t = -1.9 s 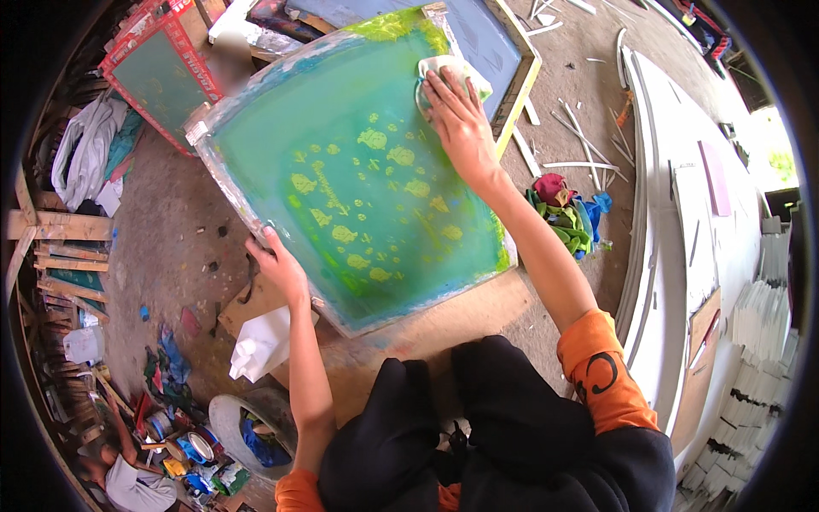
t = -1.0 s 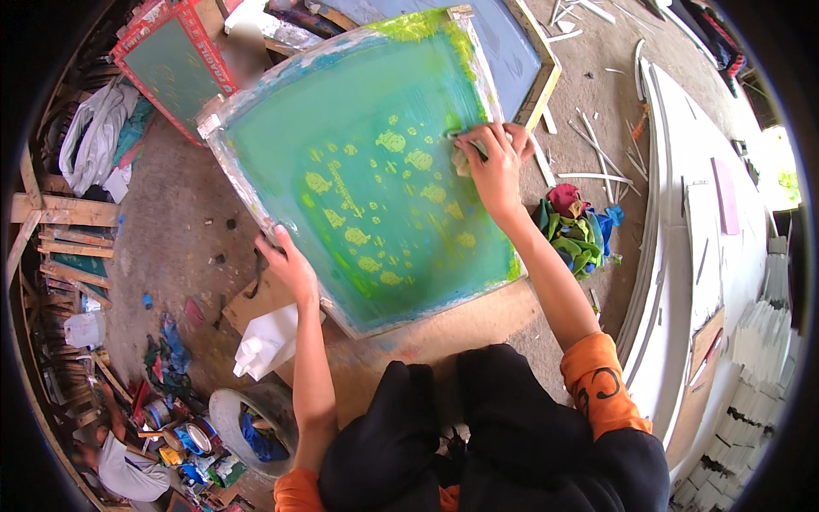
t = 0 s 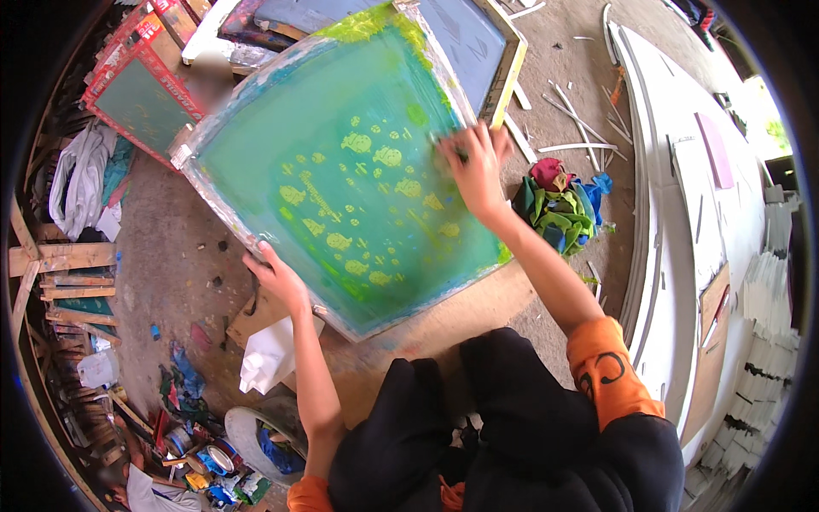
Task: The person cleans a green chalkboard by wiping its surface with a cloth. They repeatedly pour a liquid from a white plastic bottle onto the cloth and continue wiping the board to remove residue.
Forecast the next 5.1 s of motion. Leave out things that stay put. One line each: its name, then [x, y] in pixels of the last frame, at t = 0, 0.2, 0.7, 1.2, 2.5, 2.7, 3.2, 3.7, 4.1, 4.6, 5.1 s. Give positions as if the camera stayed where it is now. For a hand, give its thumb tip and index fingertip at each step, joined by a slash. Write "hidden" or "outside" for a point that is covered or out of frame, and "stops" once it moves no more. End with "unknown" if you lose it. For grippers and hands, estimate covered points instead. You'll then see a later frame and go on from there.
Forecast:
small green-stained cloth: [450, 154] [461, 192] [459, 187] [441, 153] [243, 481] [195, 446] [252, 351] [290, 284] [305, 311] [311, 319] [310, 322]
white plastic bottle: [270, 355] [270, 355] [270, 355] [270, 355] [270, 355] [270, 355] [270, 355] [275, 352] [251, 382] [230, 394] [237, 394]
left hand: [260, 245]/[250, 246] [260, 241]/[250, 243] [261, 242]/[251, 243] [259, 239]/[251, 240] [220, 507]/[206, 446] [140, 470]/[145, 430] [208, 355]/[203, 332] [291, 356]/[252, 344] [267, 367]/[241, 358] [250, 374]/[240, 362] [254, 368]/[244, 356]
right hand: [443, 149]/[454, 143] [451, 182]/[461, 175] [449, 179]/[458, 174] [433, 141]/[442, 135] outside/[71, 412] [165, 451]/[178, 401] [237, 357]/[243, 319] [277, 276]/[288, 251] [315, 311]/[299, 294] [323, 323]/[309, 308] [324, 322]/[309, 304]

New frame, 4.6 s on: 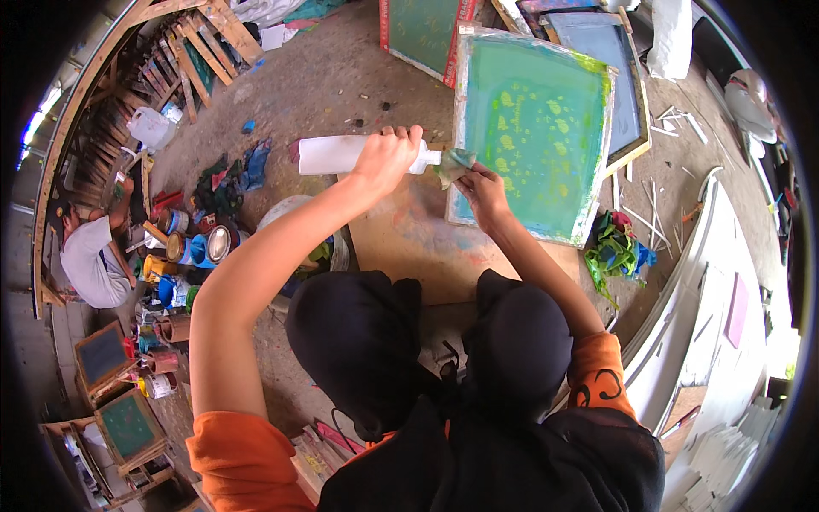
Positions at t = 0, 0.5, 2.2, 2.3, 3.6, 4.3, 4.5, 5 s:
small green-stained cloth: [456, 166] [452, 168] [564, 152] [562, 154] [584, 132] [583, 137] [588, 143] [574, 135]
white plastic bottle: [362, 155] [360, 164] [368, 187] stops
left hand: [388, 159]/[404, 138] [393, 159]/[405, 142] [459, 142]/[434, 126] stops
right hand: [465, 172]/[458, 161] [466, 172]/[459, 160] [559, 168]/[567, 150] [558, 169]/[567, 152] [576, 151]/[587, 140] [578, 151]/[587, 144] [592, 148]/[596, 150] [573, 146]/[575, 136]

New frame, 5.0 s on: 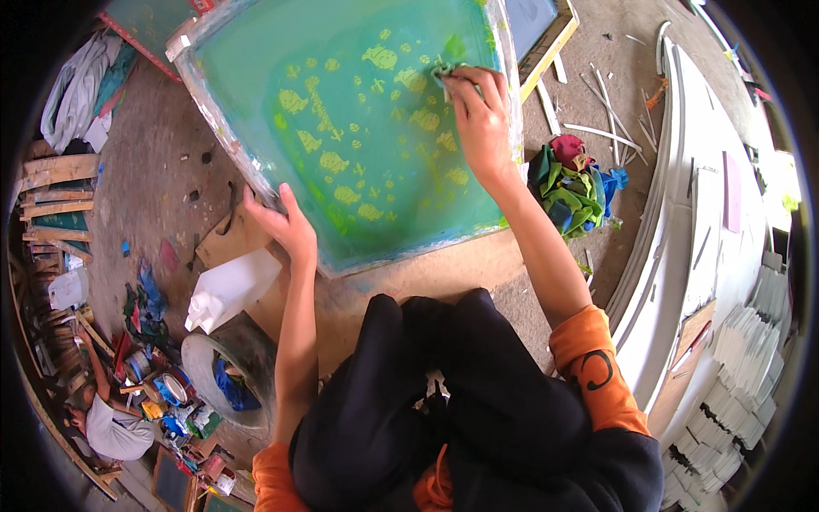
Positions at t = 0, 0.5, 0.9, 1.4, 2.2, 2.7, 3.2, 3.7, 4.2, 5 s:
small green-stained cloth: [447, 77] [453, 113] [415, 125] [406, 143] [384, 110] [389, 125] [416, 178] [392, 179] [418, 159] [397, 164]
left hand: [280, 185]/[248, 181] [284, 185]/[248, 184] [286, 184]/[249, 183] [288, 183]/[251, 182] [292, 181]/[255, 180] [293, 183]/[255, 181] [289, 182]/[253, 180] [290, 180]/[253, 178] [296, 195]/[268, 191] [302, 199]/[275, 196]
right hand: [452, 94]/[447, 79] [464, 112]/[455, 104] [436, 137]/[414, 122] [421, 153]/[401, 146] [397, 122]/[379, 113] [401, 127]/[385, 118] [429, 186]/[411, 176] [411, 187]/[391, 179] [427, 177]/[412, 171] [412, 175]/[393, 166]

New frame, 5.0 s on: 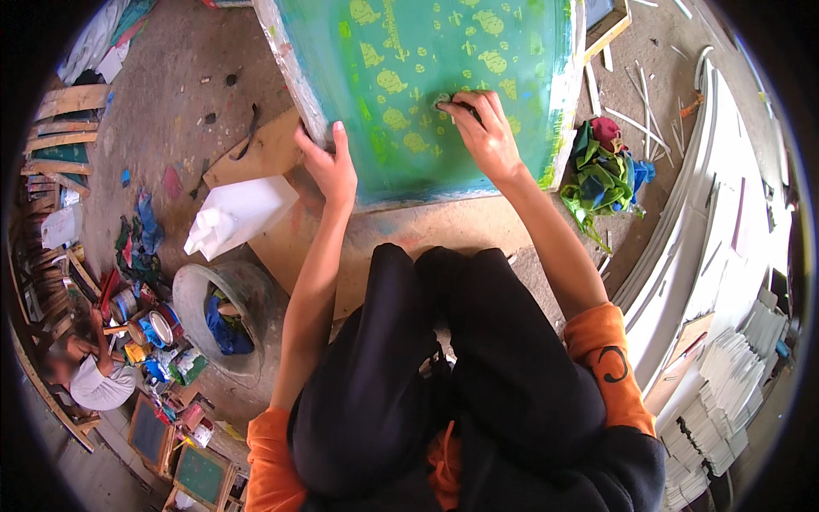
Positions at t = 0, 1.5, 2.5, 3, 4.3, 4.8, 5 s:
small green-stained cloth: [448, 104] [461, 84] [470, 123] [469, 127] [473, 147] [519, 83] [516, 122]
right hand: [460, 118]/[446, 104] [468, 100]/[459, 89] [482, 133]/[469, 116] [467, 123]/[476, 123] [476, 136]/[486, 133] [515, 88]/[526, 85] [514, 116]/[518, 107]

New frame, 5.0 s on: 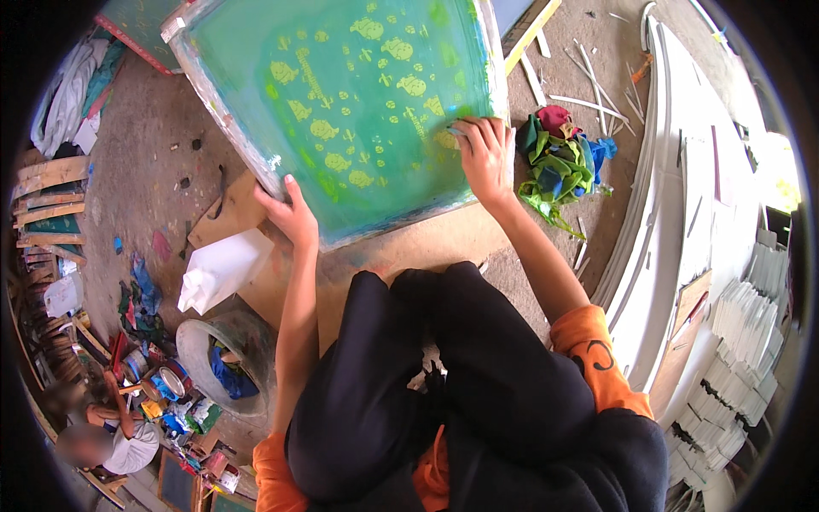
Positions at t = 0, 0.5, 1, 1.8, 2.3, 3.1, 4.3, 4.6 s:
small green-stained cloth: [458, 132] [455, 109] [461, 121] [462, 115] [461, 85] [461, 131] [465, 53] [484, 149]
right hand: [455, 126]/[457, 117] [452, 112]/[452, 104] [457, 119]/[460, 110] [461, 120]/[462, 108] [456, 81]/[460, 70] [460, 134]/[453, 122] [463, 72]/[465, 67] [477, 147]/[479, 144]

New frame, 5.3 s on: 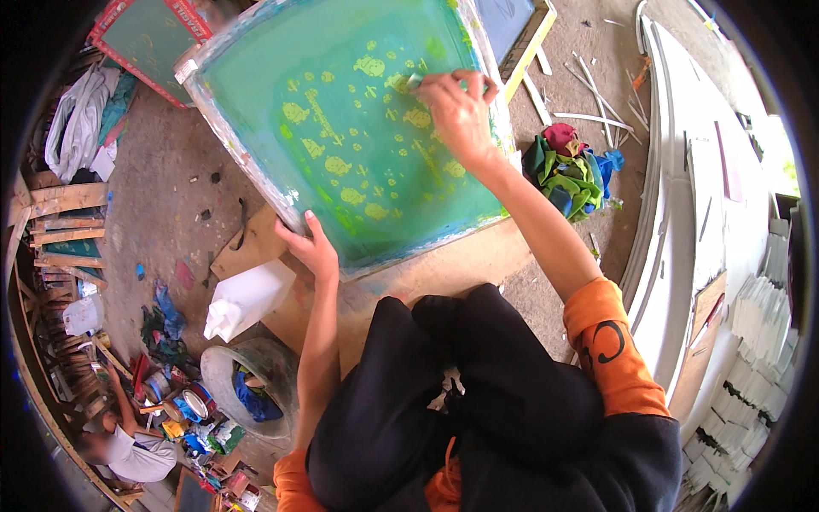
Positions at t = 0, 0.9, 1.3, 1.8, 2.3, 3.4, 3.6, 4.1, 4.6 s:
small green-stained cloth: [418, 86] [461, 62] [455, 45] [462, 75] [407, 16] [404, 35] [403, 36] [474, 94] [409, 185]
left hand: [306, 212]/[283, 212] [307, 212]/[285, 211] [308, 212]/[285, 211] [308, 213]/[282, 212] [311, 213]/[286, 212] [311, 212]/[285, 211] [312, 211]/[286, 211] [313, 209]/[285, 209] [348, 236]/[308, 233]
right hand: [431, 94]/[423, 91] [470, 71]/[467, 66] [464, 56]/[460, 53] [464, 79]/[463, 73] [411, 28]/[408, 22] [414, 43]/[405, 39] [414, 43]/[403, 34] [476, 101]/[476, 94] [428, 206]/[412, 200]

